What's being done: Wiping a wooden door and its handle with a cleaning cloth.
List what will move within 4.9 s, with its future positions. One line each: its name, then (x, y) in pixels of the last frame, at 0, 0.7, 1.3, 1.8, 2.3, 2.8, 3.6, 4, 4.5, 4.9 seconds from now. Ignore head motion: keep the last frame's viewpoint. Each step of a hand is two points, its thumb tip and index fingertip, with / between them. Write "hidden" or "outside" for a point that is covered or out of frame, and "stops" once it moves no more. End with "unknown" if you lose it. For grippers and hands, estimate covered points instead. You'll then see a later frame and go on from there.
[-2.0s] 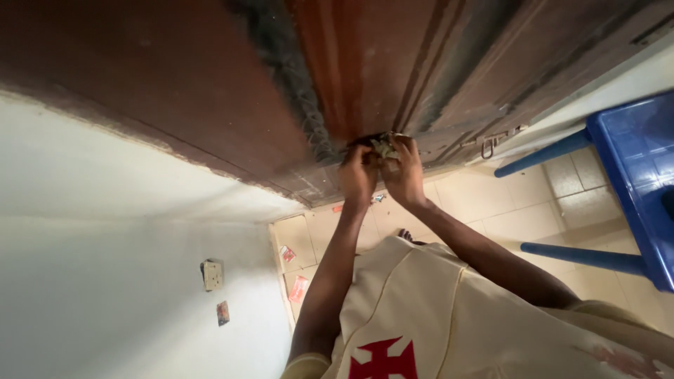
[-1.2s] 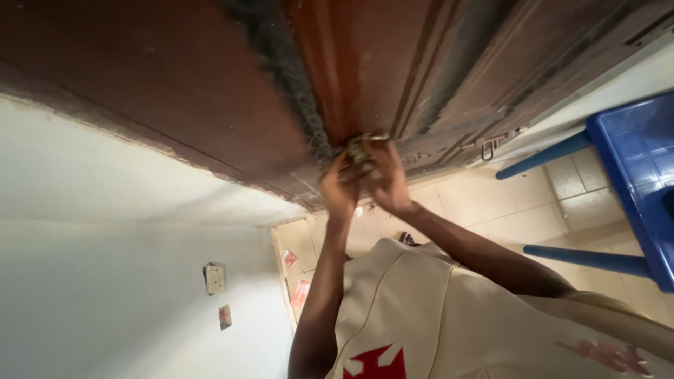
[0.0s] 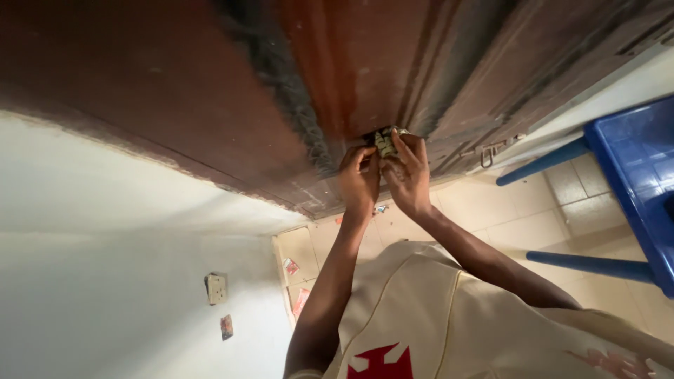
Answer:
yellow and blue patterned cleaning cloth: (384, 142) (389, 135) (392, 131) (374, 130) (355, 131) (369, 122) (351, 120) (400, 104) (391, 98) (347, 104)
left hand: (373, 154)/(371, 149) (376, 147)/(374, 142) (379, 144)/(377, 139) (365, 142)/(363, 138) (347, 148)/(343, 142) (358, 138)/(356, 131) (343, 140)/(340, 132) (383, 121)/(382, 113) (373, 122)/(373, 111) (341, 125)/(337, 114)
right hand: (387, 166)/(390, 132) (392, 161)/(395, 124) (395, 160)/(398, 121) (382, 158)/(382, 117) (364, 161)/(362, 121) (385, 158)/(380, 110) (368, 154)/(360, 108) (406, 133)/(405, 88) (398, 131)/(394, 88) (365, 135)/(358, 85)

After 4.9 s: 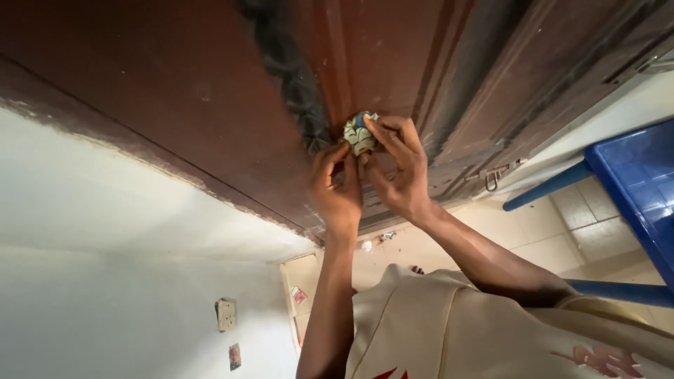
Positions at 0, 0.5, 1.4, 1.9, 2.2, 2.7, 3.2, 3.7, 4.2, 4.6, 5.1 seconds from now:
yellow and blue patterned cleaning cloth: (360, 134) (385, 123) (360, 107) (409, 91) (417, 45) (399, 154) (400, 164) (419, 93) (399, 172) (399, 148) (387, 69)
left hand: (355, 153)/(351, 143) (374, 143)/(372, 131) (351, 131)/(349, 120) (395, 110)/(394, 97) (398, 72)/(399, 55) (388, 166)/(387, 162) (389, 173)/(388, 165) (406, 113)/(413, 93) (389, 183)/(393, 173) (393, 169)/(393, 152) (377, 106)/(377, 77)
right hand: (377, 161)/(371, 118) (393, 146)/(398, 107) (373, 127)/(374, 87) (419, 101)/(425, 65) (433, 63)/(438, 17) (408, 163)/(410, 144) (403, 170)/(406, 157) (429, 110)/(433, 80) (401, 177)/(406, 166) (403, 161)/(407, 149) (400, 84)/(407, 54)

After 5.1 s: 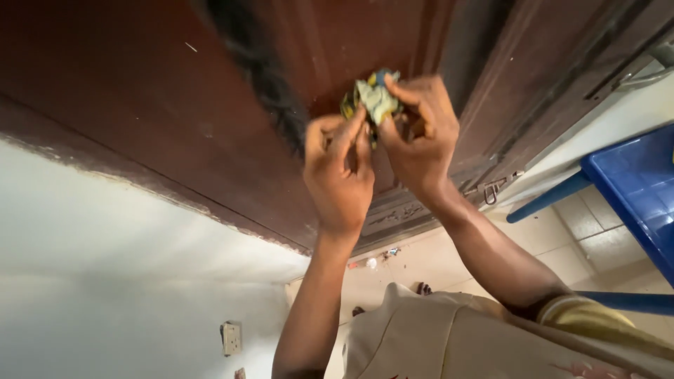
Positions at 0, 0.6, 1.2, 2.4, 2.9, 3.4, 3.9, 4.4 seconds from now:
yellow and blue patterned cleaning cloth: (373, 99) (371, 192) (341, 123) (360, 212) (364, 192) (383, 135) (357, 137) (345, 90)
left hand: (365, 132)/(363, 107) (366, 209)/(366, 199) (341, 149)/(329, 130) (358, 226)/(354, 215) (360, 204)/(350, 184) (343, 134)/(335, 120) (327, 149)/(317, 135) (321, 162)/(317, 147)
right hand: (386, 111)/(389, 85) (378, 198)/(380, 185) (347, 124)/(355, 108) (368, 212)/(365, 202) (375, 190)/(368, 168) (394, 137)/(394, 105) (353, 158)/(349, 137) (357, 110)/(333, 84)

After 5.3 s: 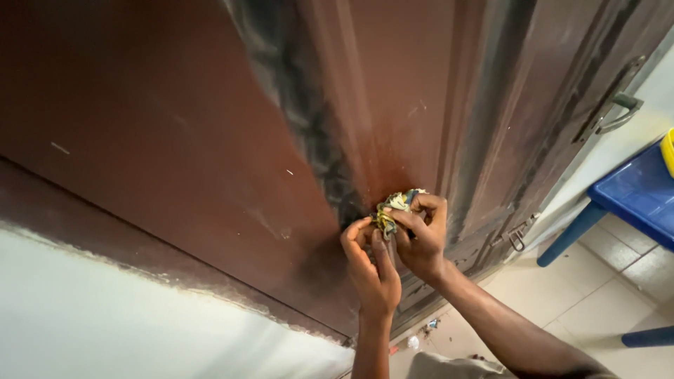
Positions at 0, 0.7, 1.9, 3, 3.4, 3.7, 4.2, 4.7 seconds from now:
yellow and blue patterned cleaning cloth: (394, 212) (403, 196) (421, 146) (426, 181) (434, 149) (441, 212) (444, 107) (455, 78)
left hand: (376, 234)/(368, 220) (387, 232)/(373, 217) (408, 228)/(389, 217) (436, 220)/(408, 204) (433, 172)/(414, 146) (442, 225)/(427, 206) (437, 155)/(404, 119) (460, 154)/(431, 111)
right hand: (393, 212)/(390, 207) (409, 196)/(398, 190) (439, 155)/(430, 142) (438, 177)/(451, 177) (438, 154)/(454, 158) (439, 214)/(449, 212) (438, 115)/(453, 101) (446, 79)/(457, 71)

